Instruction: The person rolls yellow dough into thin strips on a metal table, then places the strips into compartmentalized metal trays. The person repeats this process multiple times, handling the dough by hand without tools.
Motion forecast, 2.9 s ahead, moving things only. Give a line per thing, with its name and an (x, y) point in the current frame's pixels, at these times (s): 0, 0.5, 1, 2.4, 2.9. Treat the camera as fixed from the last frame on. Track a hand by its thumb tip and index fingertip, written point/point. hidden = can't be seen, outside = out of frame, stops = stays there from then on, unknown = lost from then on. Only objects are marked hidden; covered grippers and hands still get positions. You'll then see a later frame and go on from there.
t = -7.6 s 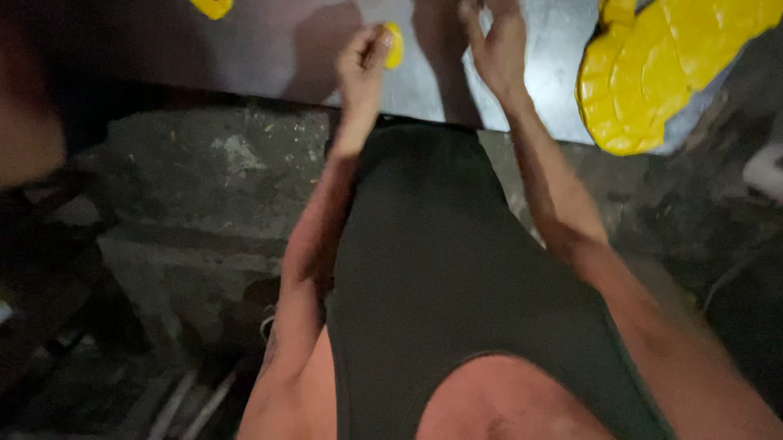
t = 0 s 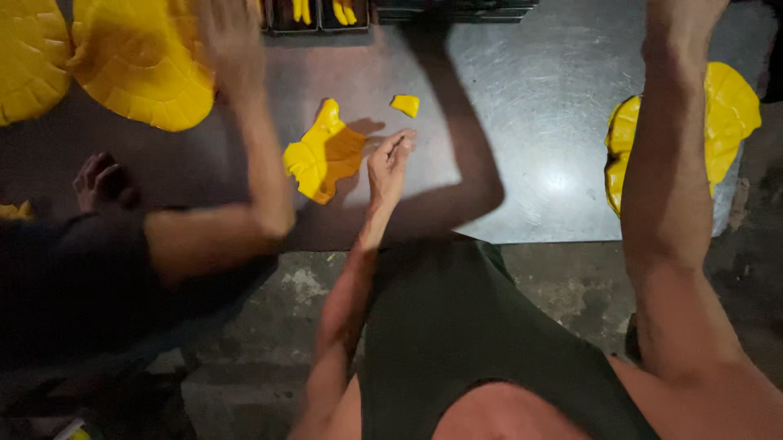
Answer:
small yellow dough piece: (405, 105) (405, 105) (397, 95) (502, 97) hidden
left hand: (408, 140)/(410, 129) (400, 174)/(398, 165) (397, 134)/(391, 123) unknown

